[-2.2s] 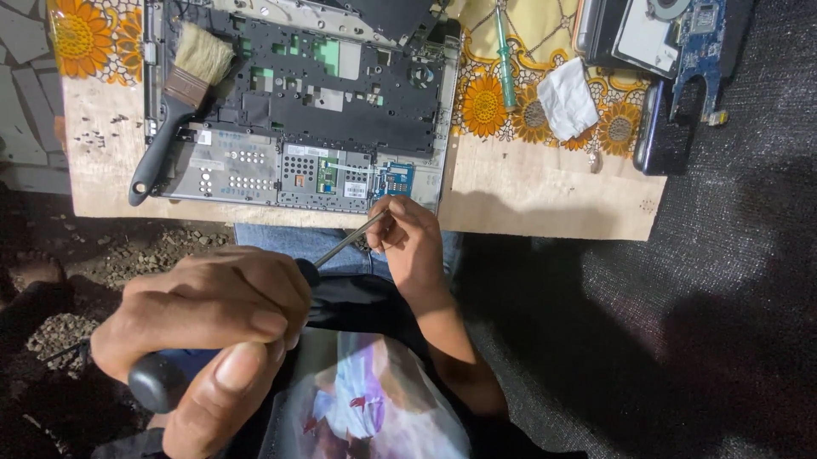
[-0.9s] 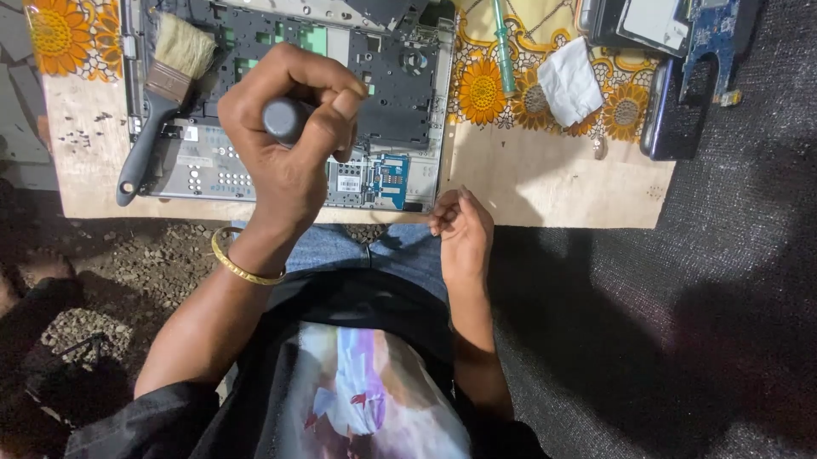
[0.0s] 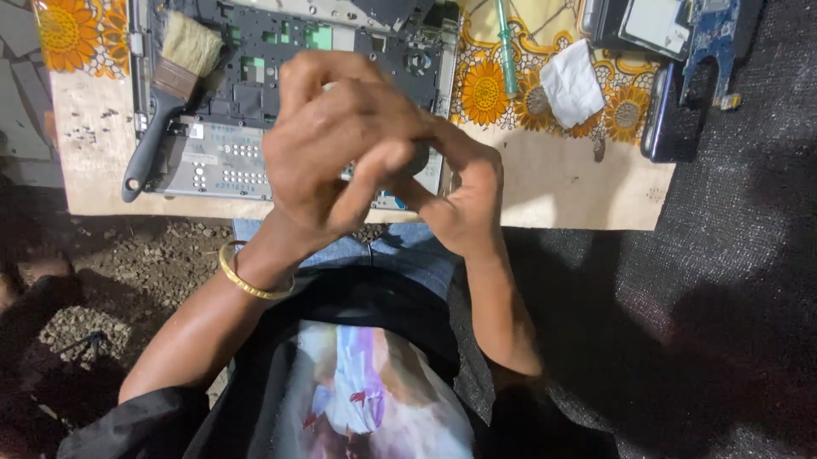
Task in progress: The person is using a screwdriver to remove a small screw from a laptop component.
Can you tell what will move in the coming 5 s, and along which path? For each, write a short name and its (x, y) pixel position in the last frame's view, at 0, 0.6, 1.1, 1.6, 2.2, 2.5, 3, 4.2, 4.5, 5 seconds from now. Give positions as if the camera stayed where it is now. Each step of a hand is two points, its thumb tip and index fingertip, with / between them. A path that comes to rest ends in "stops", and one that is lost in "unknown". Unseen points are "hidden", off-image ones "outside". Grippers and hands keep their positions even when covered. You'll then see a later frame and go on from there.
blue-handled screwdriver: (408, 156) (405, 140) (409, 124) (395, 133) (390, 144) (401, 141) (413, 129) (402, 117) (404, 108) (391, 135)
left hand: (410, 167)/(433, 123) (428, 145)/(449, 96) (423, 152)/(440, 84) (410, 146)/(437, 93) (420, 142)/(439, 90) (448, 160)/(460, 113) (416, 144)/(437, 80) (427, 144)/(452, 111) (436, 141)/(447, 102) (412, 134)/(441, 84)
right hand: (391, 172)/(401, 135) (398, 153)/(424, 101) (391, 140)/(410, 116) (396, 149)/(396, 108) (396, 162)/(403, 132) (404, 143)/(408, 91) (387, 149)/(409, 121) (411, 131)/(416, 106) (427, 107)/(428, 112) (388, 150)/(398, 114)

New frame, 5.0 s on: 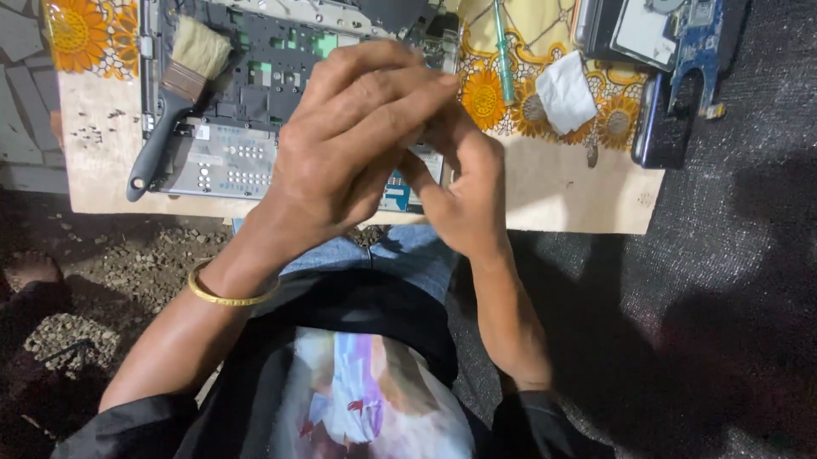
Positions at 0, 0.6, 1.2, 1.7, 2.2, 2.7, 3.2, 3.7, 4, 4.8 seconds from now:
blue-handled screwdriver: (402, 134) (404, 124) (409, 112) (404, 127) (406, 113) (398, 103) (401, 104) (401, 128) (412, 140) (409, 127)
left hand: (426, 130)/(453, 84) (414, 123)/(439, 60) (434, 144)/(462, 84) (459, 165)/(466, 109) (452, 132)/(466, 89) (443, 122)/(446, 82) (427, 141)/(447, 76) (440, 131)/(459, 89) (458, 158)/(417, 104) (423, 141)/(431, 96)
right hand: (395, 150)/(406, 116) (396, 161)/(399, 113) (400, 140)/(410, 116) (415, 133)/(426, 125) (425, 89)/(423, 103) (411, 129)/(421, 101) (395, 138)/(404, 111) (404, 152)/(405, 111) (398, 154)/(411, 95) (406, 159)/(424, 96)

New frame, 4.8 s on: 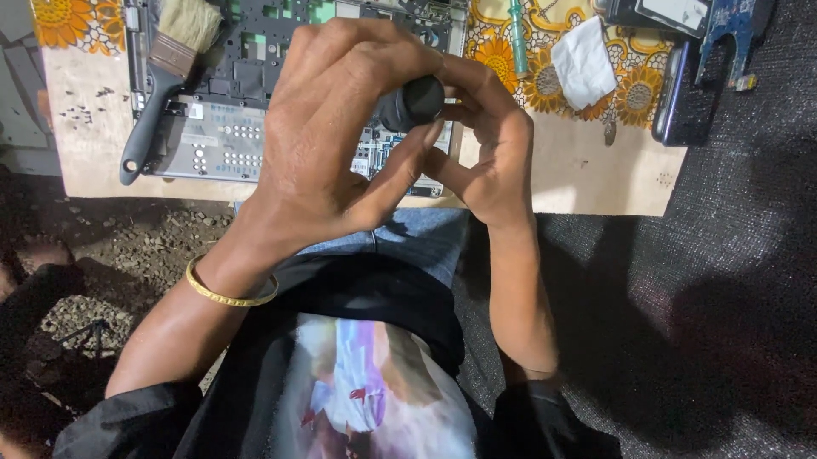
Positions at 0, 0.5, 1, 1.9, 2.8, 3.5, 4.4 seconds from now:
blue-handled screwdriver: (411, 106) (312, 77) (258, 67) (128, 104) (320, 134) (326, 136) (339, 145)
left hand: (425, 121)/(434, 70) (275, 7)/outside outside (58, 75)/(5, 41) (334, 142)/(304, 102) (348, 147)/(322, 105) (366, 159)/(342, 113)
right hand: (408, 142)/(428, 71) (419, 146)/(414, 117) (396, 182)/(395, 171) (442, 166)/(428, 173) (432, 169)/(427, 171) (431, 169)/(427, 169) (441, 165)/(437, 167)

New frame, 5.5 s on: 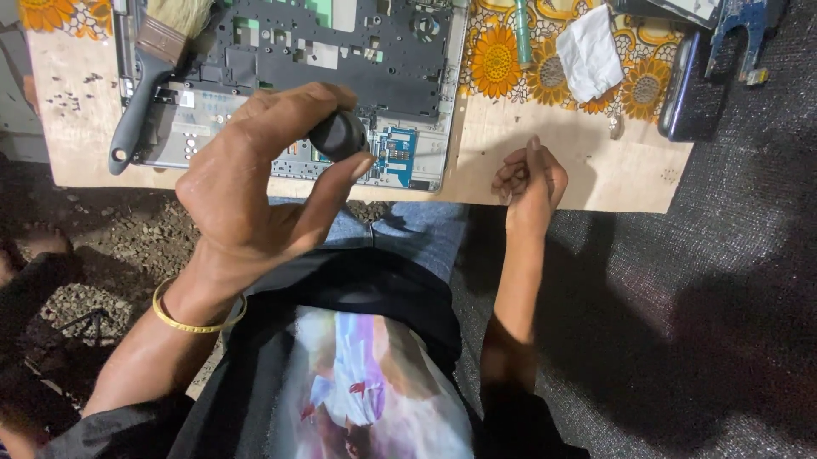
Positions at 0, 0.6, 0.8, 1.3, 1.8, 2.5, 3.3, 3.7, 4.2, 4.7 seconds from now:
blue-handled screwdriver: (338, 135) (342, 139) (355, 149) (391, 162) (328, 180) (307, 181) (371, 215) (375, 222) (392, 265) (394, 254)
small magnet with screws: (615, 126) (615, 126) (615, 126) (615, 126) (615, 126) (505, 159) (444, 210) (444, 218) (447, 260) (439, 242)
left hand: (368, 149)/(336, 100) (364, 153)/(332, 107) (374, 160)/(361, 138) (406, 178)/(440, 143) (344, 179)/(364, 160) (354, 186)/(341, 162) (418, 215)/(414, 192) (416, 225)/(422, 199) (411, 275)/(401, 249) (410, 256)/(400, 239)
right hand: (536, 140)/(508, 165) (532, 138)/(505, 165) (532, 139)/(506, 164) (468, 144)/(457, 168) (608, 132)/(634, 125) (503, 175)/(496, 154) (446, 216)/(454, 194) (442, 224)/(440, 207) (412, 251)/(418, 244) (412, 238)/(414, 229)

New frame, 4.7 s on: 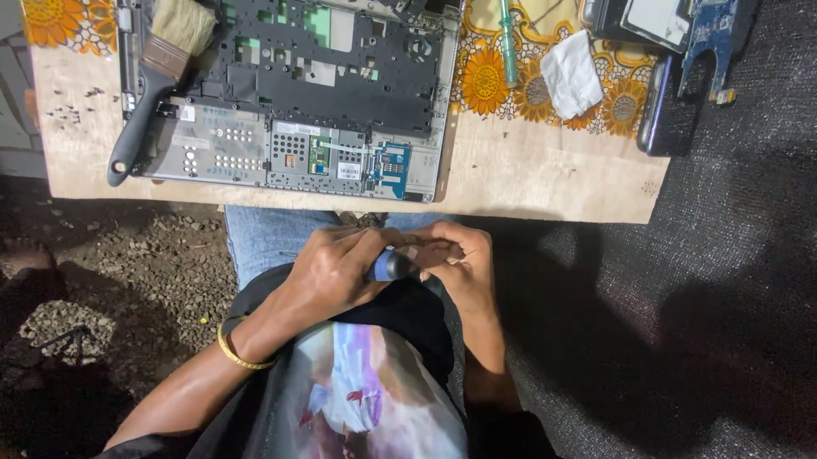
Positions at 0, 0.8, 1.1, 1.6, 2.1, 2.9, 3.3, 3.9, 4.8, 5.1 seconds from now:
blue-handled screwdriver: (387, 265) (368, 242) (344, 242) (300, 221) (274, 218) (236, 208) (240, 203) (361, 214) (284, 227) (233, 284)
small magnet with screws: (431, 252) (419, 223) (431, 206) (406, 192) (454, 176) (487, 169) (576, 158) (575, 149) stops
left hand: (403, 267)/(393, 251) (403, 245)/(392, 226) (382, 238)/(369, 219) (335, 203)/(327, 200) (316, 195)/(306, 192) (280, 183)/(270, 187) (280, 179)/(271, 181) (388, 224)/(381, 197) (344, 220)/(333, 177) (95, 379)/(260, 307)
right hand: (405, 250)/(406, 242) (409, 231)/(404, 197) (437, 202)/(436, 190) (398, 194)/(406, 179) (450, 176)/(459, 165) (484, 169)/(495, 163) (576, 167)/(581, 160) (396, 196)/(387, 195) (394, 173)/(385, 167) (397, 176)/(395, 171)

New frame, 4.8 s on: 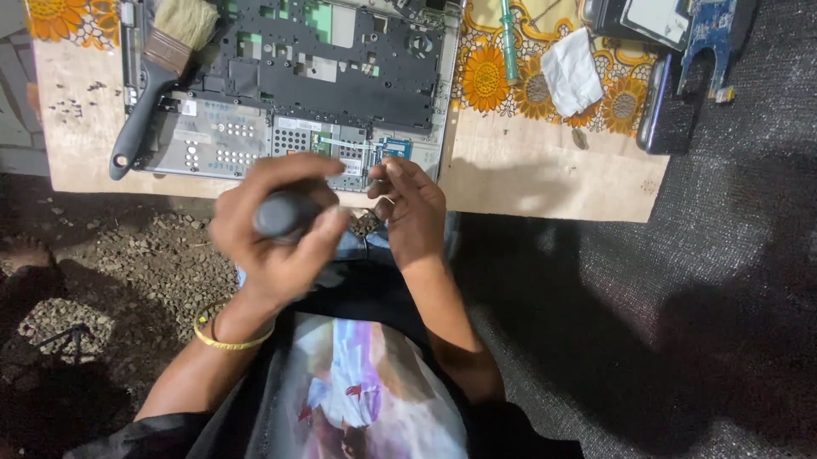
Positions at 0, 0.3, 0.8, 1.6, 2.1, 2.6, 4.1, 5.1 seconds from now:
blue-handled screwdriver: (287, 215) (238, 264) (268, 252) (224, 255) (264, 272) (288, 312) (320, 110) (393, 128)
left hand: (347, 210)/(336, 167) (102, 352)/(263, 290) (186, 316)/(294, 287) (99, 308)/(245, 282) (169, 360)/(290, 321) (205, 419)/(311, 357) (309, 83)/(351, 127) (422, 123)/(429, 126)
right hand: (396, 168)/(387, 162) (399, 171)/(396, 166) (392, 179)/(395, 177) (394, 181)/(390, 179) (394, 183)/(389, 179) (392, 183)/(385, 181) (491, 202)/(472, 206) (416, 169)/(409, 119)

